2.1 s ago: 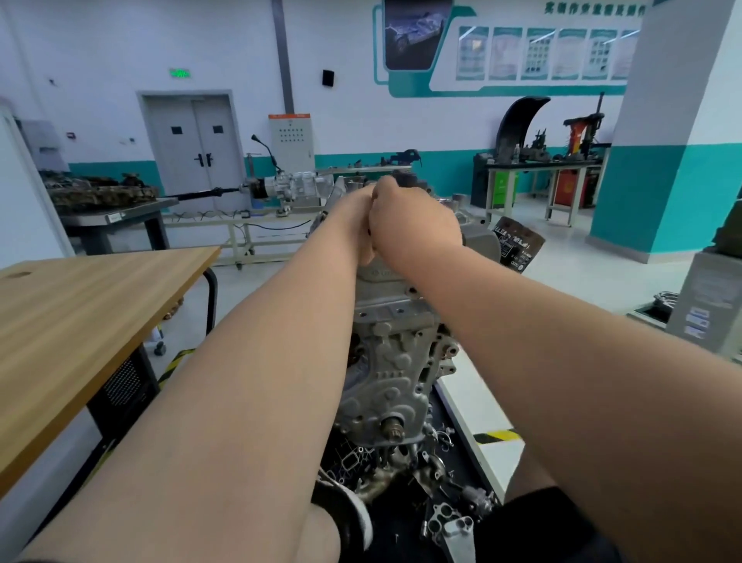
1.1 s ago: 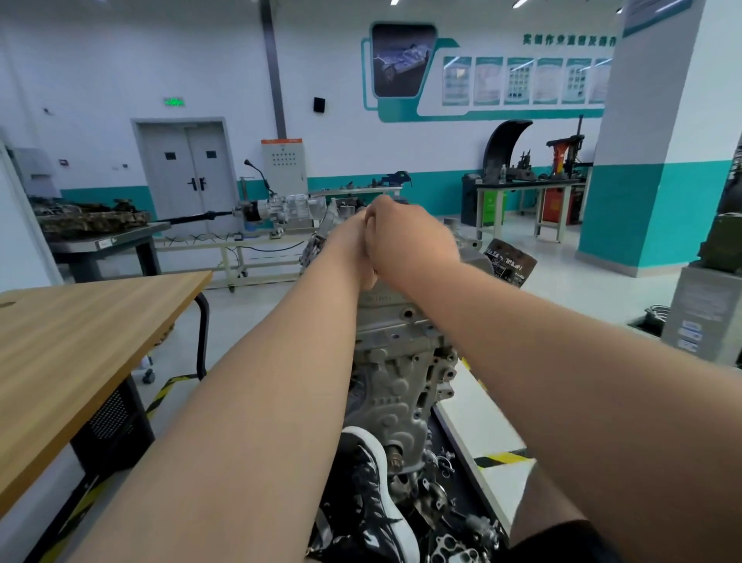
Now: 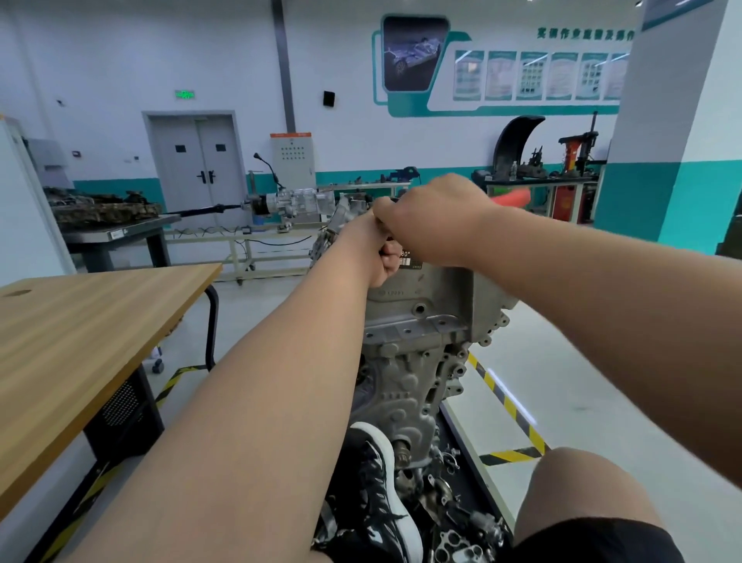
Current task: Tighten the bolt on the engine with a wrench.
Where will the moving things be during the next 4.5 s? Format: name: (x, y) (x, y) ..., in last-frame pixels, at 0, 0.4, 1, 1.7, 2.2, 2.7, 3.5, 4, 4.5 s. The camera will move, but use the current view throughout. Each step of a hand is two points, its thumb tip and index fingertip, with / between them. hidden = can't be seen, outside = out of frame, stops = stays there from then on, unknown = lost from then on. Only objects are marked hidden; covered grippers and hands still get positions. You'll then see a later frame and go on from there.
red-handled ratchet wrench with extension: (496, 202) (487, 234) (479, 335) (468, 462) (456, 486) (446, 489) (414, 450) (389, 446) (392, 442)
handful of metal bolts: hidden hidden hidden (348, 392) (367, 414) (374, 416) hidden hidden hidden
left hand: (381, 222)/(391, 229) (392, 214)/(391, 230) (385, 221)/(392, 214) (347, 383)/(343, 379) (360, 383)/(374, 378) (369, 387)/(387, 385) (364, 372)/(357, 389) (365, 377)/(365, 394) (366, 374)/(368, 395)
right hand: (409, 214)/(396, 211) (397, 217)/(385, 222) (393, 217)/(375, 218) (454, 403)/(448, 406) (437, 436)/(427, 439) (434, 436)/(425, 434) (385, 452)/(382, 441) (380, 458)/(377, 452) (386, 449)/(382, 451)

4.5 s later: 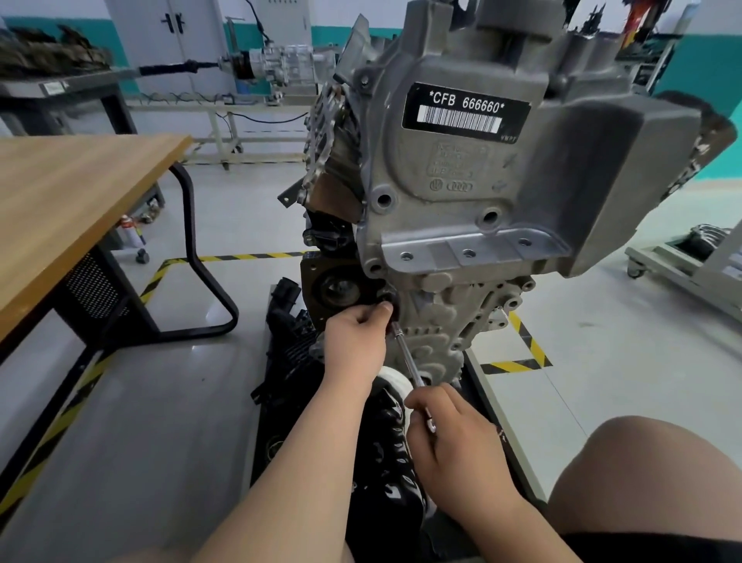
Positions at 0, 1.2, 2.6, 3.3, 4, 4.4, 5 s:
red-handled ratchet wrench with extension: (423, 400) (460, 410) (454, 394) (456, 396) (408, 411) (444, 385) (416, 409)
left hand: (385, 300)/(387, 327) (399, 330)/(412, 362) (404, 333)/(417, 367) (404, 332)/(409, 367) (400, 335)/(412, 366) stops
right hand: (416, 410)/(408, 408) (421, 394)/(391, 408) (411, 388)/(397, 402) (407, 389)/(399, 415) (412, 392)/(392, 407) (401, 387)/(400, 393) (414, 387)/(403, 399)

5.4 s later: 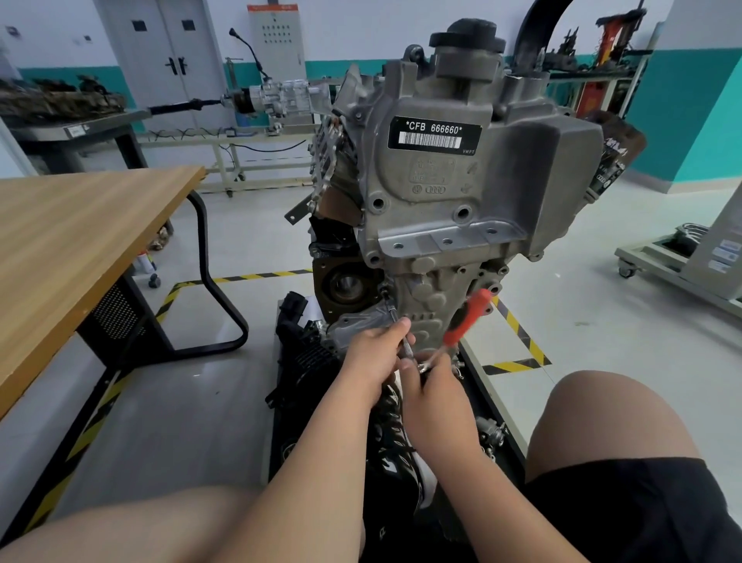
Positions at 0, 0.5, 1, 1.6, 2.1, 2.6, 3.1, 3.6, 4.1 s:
red-handled ratchet wrench with extension: (438, 353) (424, 374) (445, 357) (420, 377) (429, 352) (426, 373) (453, 366) (438, 375) (420, 372)
right hand: (407, 356)/(415, 363) (430, 353)/(404, 366) (404, 357)/(403, 379) (426, 359)/(397, 369) (398, 366)/(413, 387) (433, 353)/(401, 366) (414, 357)/(398, 387) (415, 354)/(392, 377) (425, 350)/(393, 377)

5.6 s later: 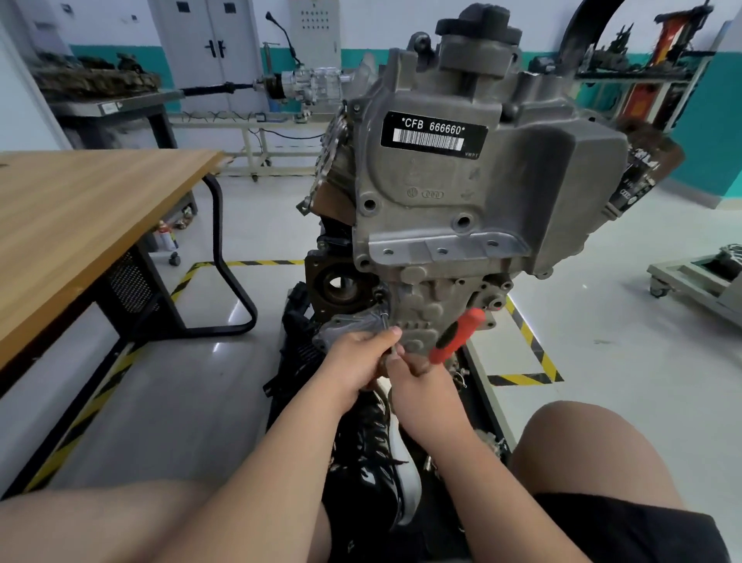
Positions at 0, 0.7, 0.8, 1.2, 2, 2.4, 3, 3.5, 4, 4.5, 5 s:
red-handled ratchet wrench with extension: (432, 359) (413, 383) (413, 382) (439, 378) (409, 383) (419, 384) (412, 387) (435, 372) (426, 384) (405, 387) (418, 374)
right hand: (392, 350)/(391, 386) (401, 352)/(392, 359) (399, 351)/(393, 359) (396, 358)/(385, 379) (399, 355)/(390, 358) (385, 361)/(381, 385) (400, 353)/(391, 364) (398, 350)/(383, 373) (392, 348)/(376, 363) (390, 354)/(384, 364) (389, 353)/(376, 384)

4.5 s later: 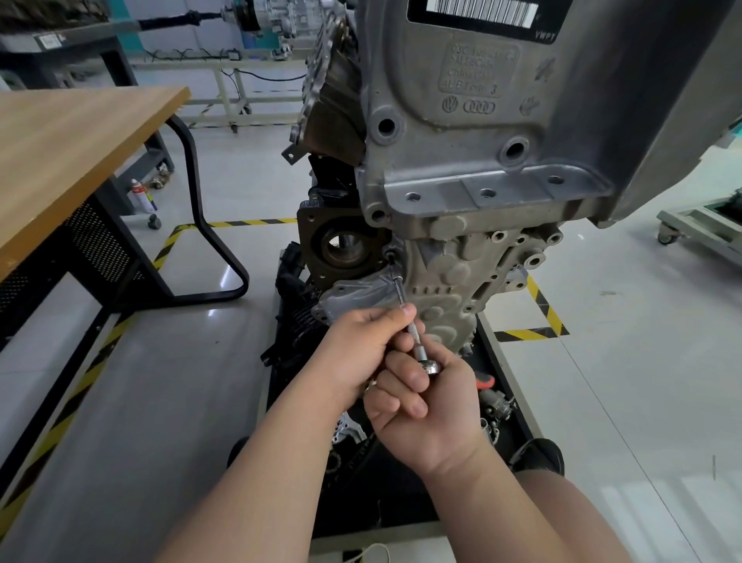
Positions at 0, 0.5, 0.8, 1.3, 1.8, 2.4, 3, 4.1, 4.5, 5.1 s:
red-handled ratchet wrench with extension: (432, 367) (447, 350) (432, 368) (442, 372) (463, 359) (428, 372) (462, 358) (453, 361) (451, 364) (460, 340)
left hand: (415, 303)/(425, 331) (416, 305)/(422, 331) (409, 295)/(409, 333) (408, 298)/(419, 329) (401, 288)/(420, 320) (402, 295)/(420, 325) (403, 287)/(415, 330) (401, 285)/(427, 316) stops
right hand: (412, 328)/(407, 342) (409, 325)/(397, 365) (408, 330)/(406, 342) (402, 339)/(394, 357) (410, 326)/(391, 349) (396, 333)/(392, 351) (413, 314)/(395, 342) (403, 322)/(390, 341) (402, 323)/(388, 344) (399, 323)/(391, 350)

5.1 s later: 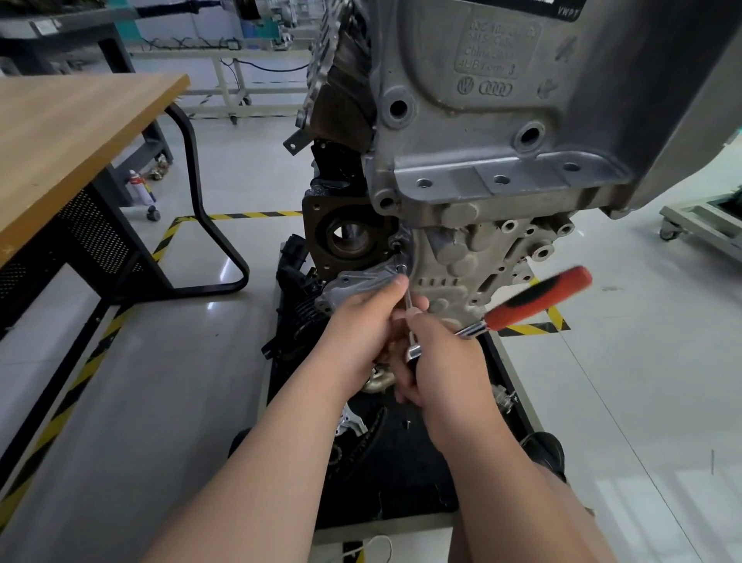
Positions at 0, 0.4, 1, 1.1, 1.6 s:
red-handled ratchet wrench with extension: (468, 332) (435, 358) (457, 333) (469, 338) (463, 352)
right hand: (405, 314)/(398, 341) (413, 314)/(406, 323) (396, 317)/(398, 351) (401, 317)/(390, 346) (414, 308)/(399, 326)

